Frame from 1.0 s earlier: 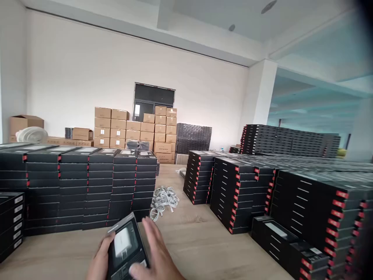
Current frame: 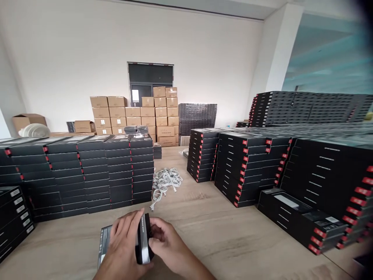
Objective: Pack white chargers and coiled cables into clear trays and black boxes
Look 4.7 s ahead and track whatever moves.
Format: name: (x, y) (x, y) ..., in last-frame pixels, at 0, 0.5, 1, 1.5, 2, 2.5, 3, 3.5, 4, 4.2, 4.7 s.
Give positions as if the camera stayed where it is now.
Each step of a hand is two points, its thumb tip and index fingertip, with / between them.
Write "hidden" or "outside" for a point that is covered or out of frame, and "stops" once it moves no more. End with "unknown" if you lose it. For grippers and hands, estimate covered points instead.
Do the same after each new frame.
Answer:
black charger box with window: (124, 243) (124, 246) (122, 242) (111, 246) (90, 257) stops
clear tray with white charger: hidden hidden hidden (149, 220) (155, 259) (146, 267) stops
coiled white cable: (156, 197) (156, 197) (156, 197) (156, 197) (156, 197) (156, 196) (158, 216) (149, 234) (149, 232) (148, 233) (148, 229)
left hand: (142, 252)/(145, 210) (145, 248)/(154, 218) (139, 240)/(145, 211) (135, 235)/(132, 202) (147, 255)/(154, 223) outside/(169, 246) (151, 235)/(149, 209) (151, 225)/(156, 235) (155, 234)/(158, 235) (154, 236)/(158, 235) (152, 232)/(152, 228)
right hand: (150, 243)/(140, 224) (155, 244)/(147, 232) (161, 230)/(153, 213) (167, 207)/(171, 212) (163, 219)/(165, 226) (157, 201)/(156, 194) (161, 208)/(161, 223) (155, 220)/(151, 222) (164, 208)/(164, 219) (163, 209)/(163, 220) (165, 208)/(168, 219)

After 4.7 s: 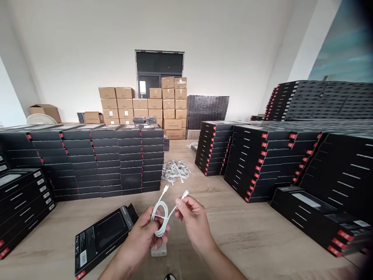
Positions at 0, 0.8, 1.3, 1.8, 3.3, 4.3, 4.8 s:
coiled white cable: (160, 217) (172, 223) (173, 219) (170, 217) (162, 210) (161, 222) (162, 222)
left hand: (163, 220)/(163, 216) (166, 220)/(168, 236) (160, 215)/(166, 230) (159, 214)/(163, 229) (164, 213)/(166, 222) (165, 217)/(165, 226) (162, 211)/(163, 222)
right hand: (176, 198)/(178, 209) (178, 197)/(182, 209) (179, 197)/(174, 204) (177, 199)/(174, 207) (171, 204)/(172, 199) (167, 207)/(166, 214) (168, 223)/(165, 233)

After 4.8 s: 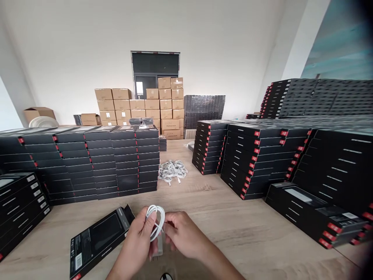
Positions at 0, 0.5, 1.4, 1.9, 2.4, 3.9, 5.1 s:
clear tray with white charger: (156, 250) (156, 250) (156, 250) (156, 250) (167, 255) (146, 202) (146, 205)
coiled white cable: (155, 221) (155, 222) (168, 218) (190, 217) (181, 211) (157, 215) (155, 218)
left hand: (157, 210)/(159, 221) (159, 213)/(159, 225) (163, 214)/(170, 219) (146, 237)/(140, 249) (154, 270)/(152, 258) (153, 211)/(149, 202) (153, 211)/(151, 204)
right hand: (164, 222)/(161, 233) (167, 221)/(163, 236) (169, 199)/(162, 197) (193, 187)/(189, 204) (185, 192)/(181, 200) (170, 202)/(163, 191) (171, 198)/(169, 201)

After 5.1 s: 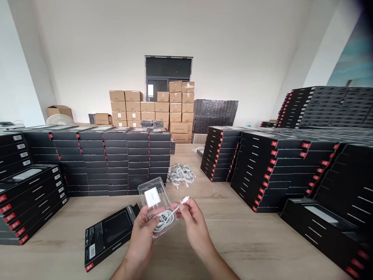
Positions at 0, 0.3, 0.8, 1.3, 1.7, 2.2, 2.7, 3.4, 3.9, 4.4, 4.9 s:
clear tray with white charger: (157, 207) (162, 213) (163, 219) (164, 222) (165, 225) (162, 227) (162, 227) (161, 224) (159, 225) (156, 220) (155, 222)
coiled white cable: (164, 220) (168, 227) (170, 233) (170, 237) (170, 241) (166, 246) (167, 244) (167, 241) (165, 243) (162, 236) (162, 237)
left hand: (163, 213)/(161, 206) (164, 213)/(166, 204) (165, 213)/(165, 202) (165, 216)/(165, 205) (168, 218)/(168, 207) (167, 228)/(166, 210) (167, 229)/(167, 208) (168, 225)/(165, 208) (163, 227)/(161, 209) (158, 225)/(157, 205) (154, 226)/(155, 202)
right hand: (181, 203)/(178, 205) (181, 203)/(180, 205) (174, 208)/(178, 211) (175, 208)/(173, 207) (176, 212)/(169, 210) (174, 220)/(166, 218) (176, 216)/(167, 213) (177, 215)/(169, 205) (175, 216)/(167, 212) (173, 223)/(163, 205) (172, 219)/(161, 204)

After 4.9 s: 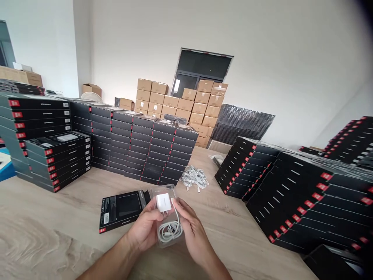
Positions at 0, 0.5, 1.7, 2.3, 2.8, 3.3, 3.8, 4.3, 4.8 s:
black charger box with window: (124, 210) (124, 210) (124, 210) (124, 210) (124, 210) (122, 213) (137, 208) (159, 215) (184, 219)
clear tray with white charger: (166, 215) (164, 213) (165, 214) (163, 211) (170, 243) (182, 202) (178, 201) (187, 218) (177, 222)
coiled white cable: (170, 230) (166, 228) (166, 231) (166, 228) (163, 261) (172, 203) (167, 203) (175, 219) hidden
left hand: (165, 218)/(169, 196) (167, 216)/(168, 196) (162, 218)/(170, 194) (159, 216)/(169, 191) (166, 231)/(174, 207) (142, 219)/(148, 200) (154, 214)/(164, 186) (170, 233)/(180, 196) (177, 218)/(169, 187)
right hand: (181, 217)/(172, 199) (179, 215)/(172, 197) (179, 214)/(182, 194) (179, 214)/(175, 200) (188, 208)/(183, 198) (203, 204)/(202, 196) (199, 206)/(199, 192) (187, 230)/(183, 211) (210, 204)/(201, 198)

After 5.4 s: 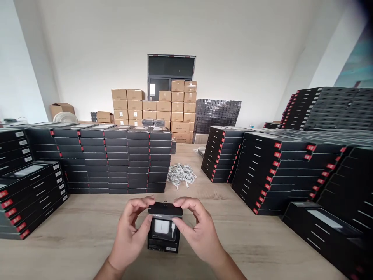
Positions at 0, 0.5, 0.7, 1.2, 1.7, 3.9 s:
black charger box with window: (164, 228) (163, 229) (163, 229) (164, 215) (49, 164) hidden
clear tray with white charger: (164, 230) (163, 232) (163, 232) (165, 212) (50, 161) hidden
black charger box with window: (336, 227) (336, 227) (336, 227) (336, 227) hidden (160, 221)
left hand: (149, 213)/(150, 207) (150, 214)/(155, 213) (149, 215)/(154, 215) (166, 231)/(155, 194) (51, 181)/(54, 157) unknown
right hand: (178, 215)/(180, 209) (179, 215)/(173, 213) (179, 219)/(173, 217) (180, 202)/(178, 194) (167, 214)/(161, 216) (166, 250)/(157, 229)

